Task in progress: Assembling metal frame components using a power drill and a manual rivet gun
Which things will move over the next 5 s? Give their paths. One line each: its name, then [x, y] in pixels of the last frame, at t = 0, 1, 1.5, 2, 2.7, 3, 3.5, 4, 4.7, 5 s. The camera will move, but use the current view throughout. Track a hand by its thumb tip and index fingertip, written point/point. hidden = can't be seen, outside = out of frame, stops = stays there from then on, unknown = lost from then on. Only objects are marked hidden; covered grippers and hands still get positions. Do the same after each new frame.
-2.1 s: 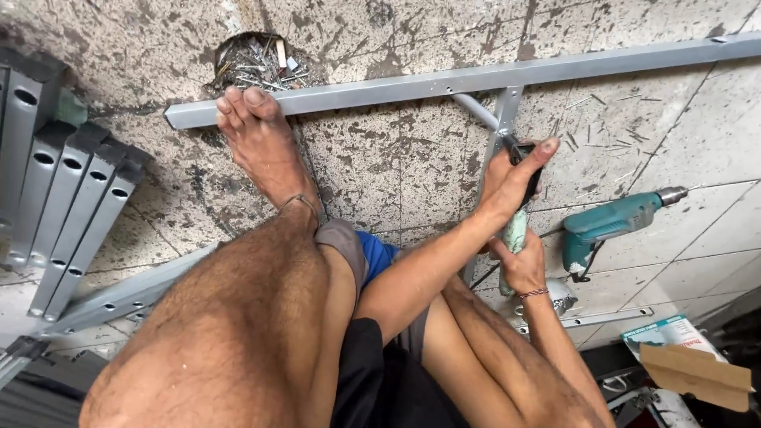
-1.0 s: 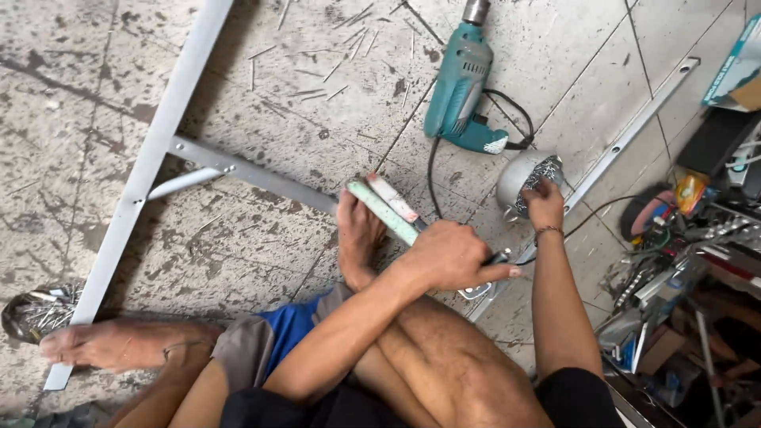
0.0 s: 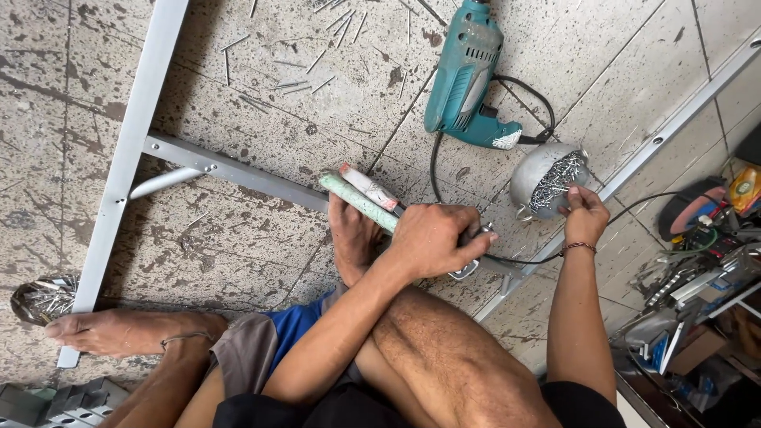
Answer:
rivet gun with pale green handle: [402, 222] [398, 215] [396, 219] [384, 218] [353, 234] [268, 249] [258, 220] [240, 221] [210, 250] [234, 231]
small silver blind rivet: hidden [526, 201] [496, 215] [492, 216] hidden hidden hidden hidden hidden hidden
left hand: [493, 234]/[465, 241] [490, 234]/[463, 232] [484, 245]/[466, 236] [475, 245]/[457, 235] [250, 194]/[257, 151] [134, 235]/[139, 205] [151, 224]/[208, 201] [142, 209]/[190, 200] [116, 236]/[173, 226] [112, 234]/[166, 222]
right hand: [573, 188]/[573, 186] [546, 203]/[546, 191] [514, 198]/[510, 195] [510, 198]/[506, 194] [383, 267]/[384, 213] [326, 276]/[313, 215] [311, 228]/[313, 220] [283, 234]/[286, 206] [251, 281]/[265, 228] [294, 234]/[304, 230]

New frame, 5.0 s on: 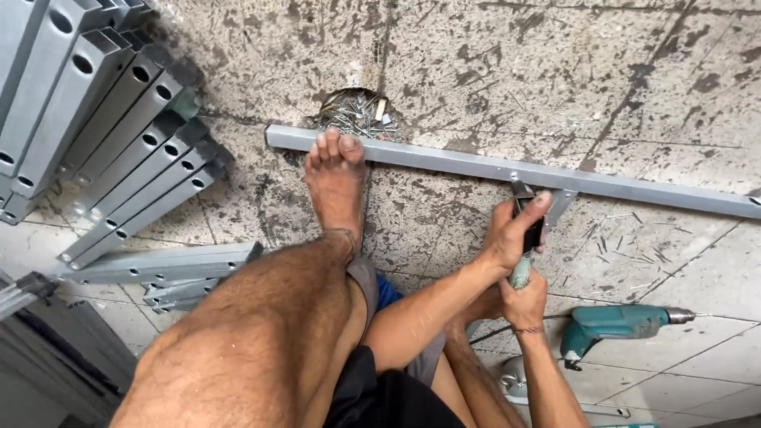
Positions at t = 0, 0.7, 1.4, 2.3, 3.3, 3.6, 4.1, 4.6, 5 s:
rivet gun with pale green handle: [523, 256] [519, 261] [510, 264] [503, 273] [614, 370] [594, 372] [603, 370] [612, 371] [628, 375]
left hand: [545, 203]/[541, 222] [539, 201]/[541, 224] [533, 206]/[540, 224] [521, 237]/[538, 231] outside/[606, 406] [627, 427]/[578, 401] outside/[582, 404] outside/[588, 402] outside/[601, 414]
right hand: [501, 276]/[508, 282] [495, 274]/[507, 276] [487, 276]/[501, 282] [481, 292]/[489, 293] [558, 393]/[556, 390] [530, 366]/[539, 368] [537, 369]/[536, 372] [599, 425]/[600, 418] [586, 416]/[594, 417]

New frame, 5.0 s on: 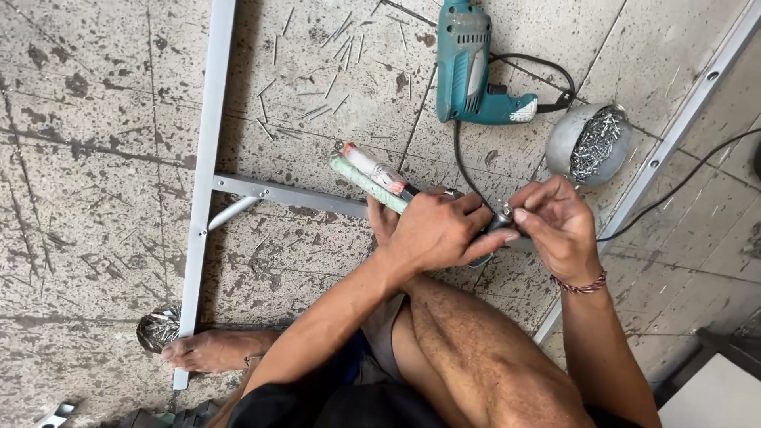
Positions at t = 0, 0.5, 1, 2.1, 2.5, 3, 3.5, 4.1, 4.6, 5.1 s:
rivet gun with pale green handle: [411, 200] [403, 195] [396, 196] [309, 245] [394, 194] [325, 230] [291, 239] [278, 259] [275, 250] [269, 255]
small silver blind rivet: [507, 208] [529, 196] [502, 194] hidden hidden hidden hidden hidden hidden hidden
left hand: [505, 239]/[474, 230] [497, 231]/[461, 223] [489, 231]/[455, 225] [183, 228]/[189, 192] [296, 214]/[322, 194] [219, 264]/[258, 228] [217, 250]/[254, 224] [214, 252]/[245, 234] [194, 266]/[229, 235] [188, 268]/[220, 235]
right hand: [526, 214]/[532, 204] [530, 206]/[543, 178] [509, 201]/[513, 172] [372, 260]/[324, 200] [388, 229]/[381, 204] [383, 226]/[386, 209] [323, 244]/[325, 224] [304, 273]/[312, 251] [310, 256]/[315, 239] [314, 267]/[310, 248]

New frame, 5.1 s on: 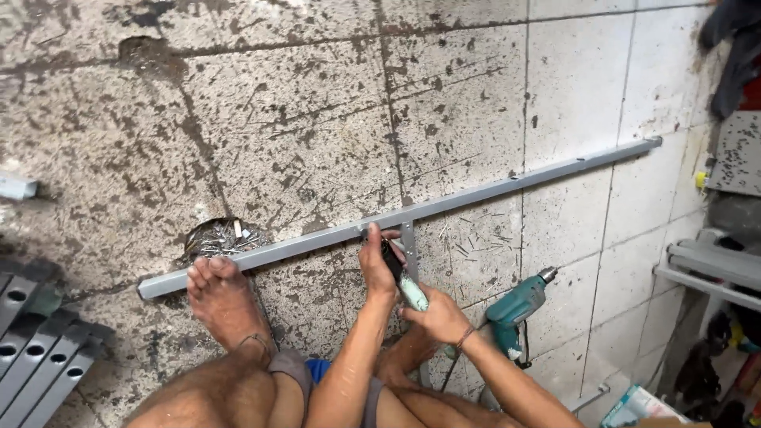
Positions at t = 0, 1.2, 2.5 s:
rivet gun with pale green handle: [404, 279] [402, 291] outside
left hand: [372, 231]/[400, 239] [370, 240]/[397, 243] [465, 225]/[455, 211]
right hand: [406, 315]/[407, 300] [396, 322]/[408, 307] outside

